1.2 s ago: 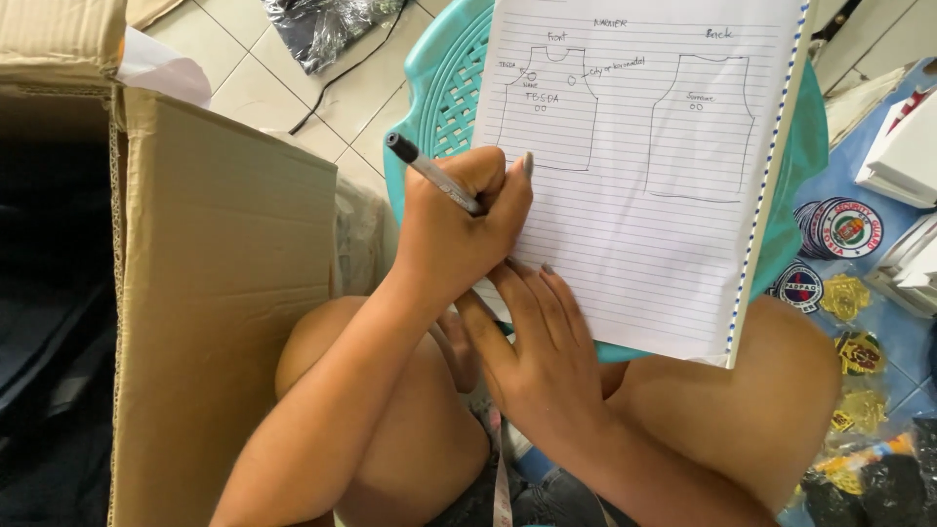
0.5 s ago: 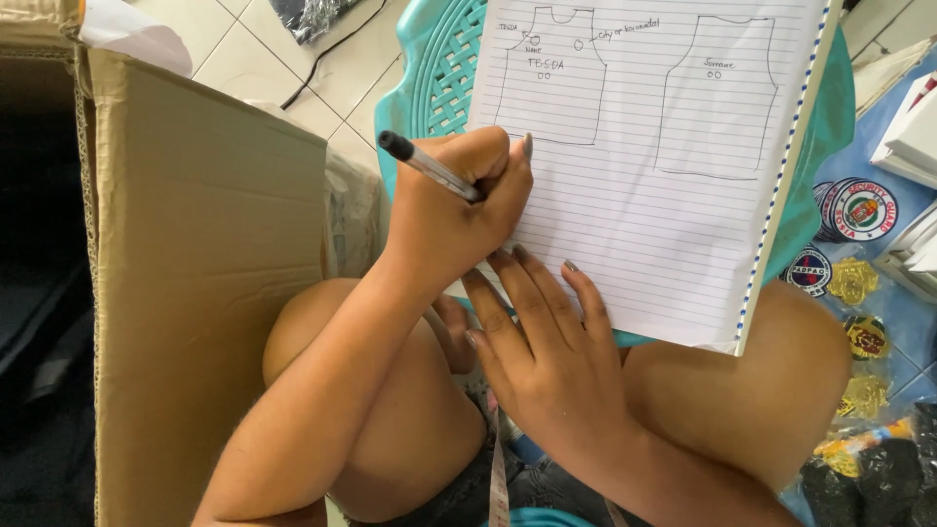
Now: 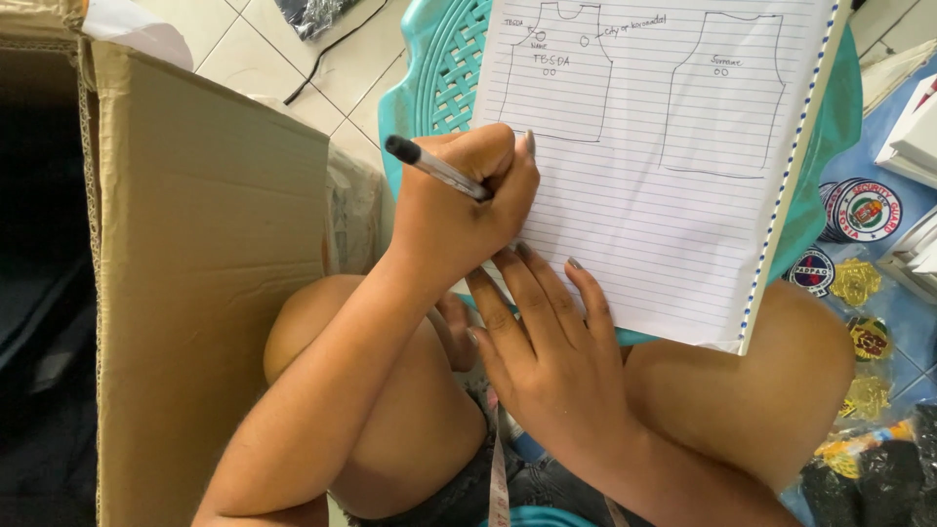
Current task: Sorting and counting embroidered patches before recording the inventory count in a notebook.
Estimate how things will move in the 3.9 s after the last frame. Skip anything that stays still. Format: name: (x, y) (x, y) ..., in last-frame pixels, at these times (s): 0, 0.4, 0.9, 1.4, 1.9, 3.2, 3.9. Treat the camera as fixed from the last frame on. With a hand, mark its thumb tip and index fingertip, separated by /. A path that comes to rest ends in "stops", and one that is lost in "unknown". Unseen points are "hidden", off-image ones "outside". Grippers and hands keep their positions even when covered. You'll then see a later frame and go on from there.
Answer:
clear ballpoint pen with black cap: (442, 171) (334, 168) (367, 182) (363, 173) (372, 178) (379, 175) (412, 190)
left hand: (518, 147)/(476, 198) (458, 139)/(409, 207) (464, 149)/(426, 210) (469, 153)/(425, 211) (474, 158)/(428, 212) (490, 155)/(438, 214) (533, 162)/(475, 219)

